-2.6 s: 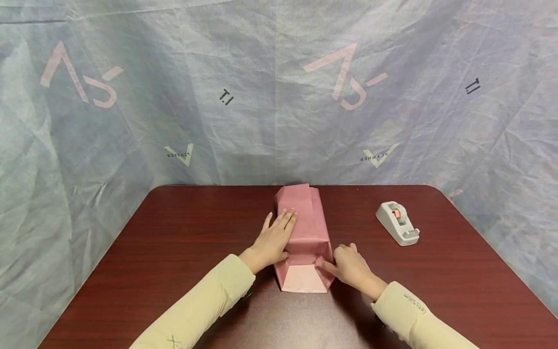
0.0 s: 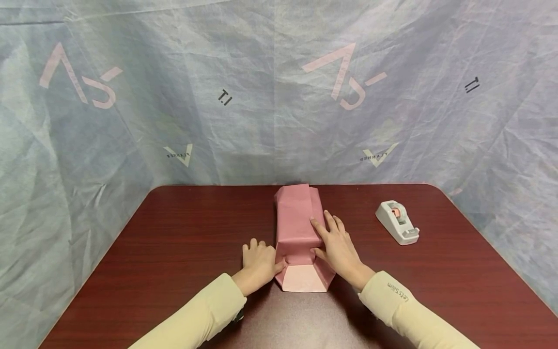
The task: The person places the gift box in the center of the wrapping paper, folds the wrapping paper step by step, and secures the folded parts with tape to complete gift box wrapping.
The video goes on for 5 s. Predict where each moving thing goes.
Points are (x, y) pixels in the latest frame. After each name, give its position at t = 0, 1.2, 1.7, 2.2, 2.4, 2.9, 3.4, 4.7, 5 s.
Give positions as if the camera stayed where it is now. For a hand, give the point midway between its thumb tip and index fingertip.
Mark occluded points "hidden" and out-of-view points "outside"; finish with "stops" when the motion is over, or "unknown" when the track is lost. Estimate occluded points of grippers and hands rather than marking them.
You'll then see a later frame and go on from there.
left hand: (279, 264) (277, 270) (279, 257) (283, 232) (291, 231) (294, 235) (294, 235) unknown

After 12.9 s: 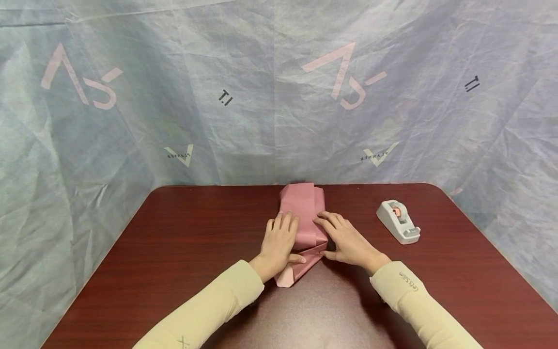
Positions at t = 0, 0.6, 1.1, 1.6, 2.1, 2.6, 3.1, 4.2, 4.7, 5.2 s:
left hand: (302, 240) (298, 236) (298, 235) (297, 235) (297, 235) (300, 237) (300, 238) (299, 232) (298, 233) (281, 233)

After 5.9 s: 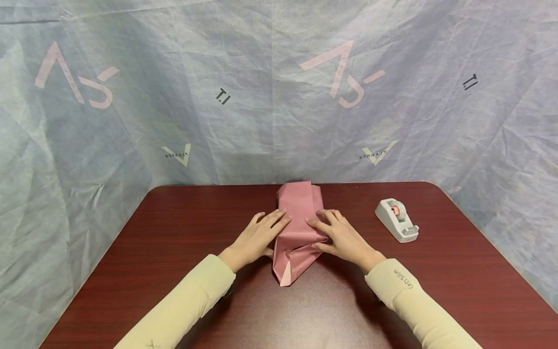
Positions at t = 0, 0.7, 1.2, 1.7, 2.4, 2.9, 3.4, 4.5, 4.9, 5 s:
left hand: (285, 239) (293, 239) (292, 234) (293, 233) stops

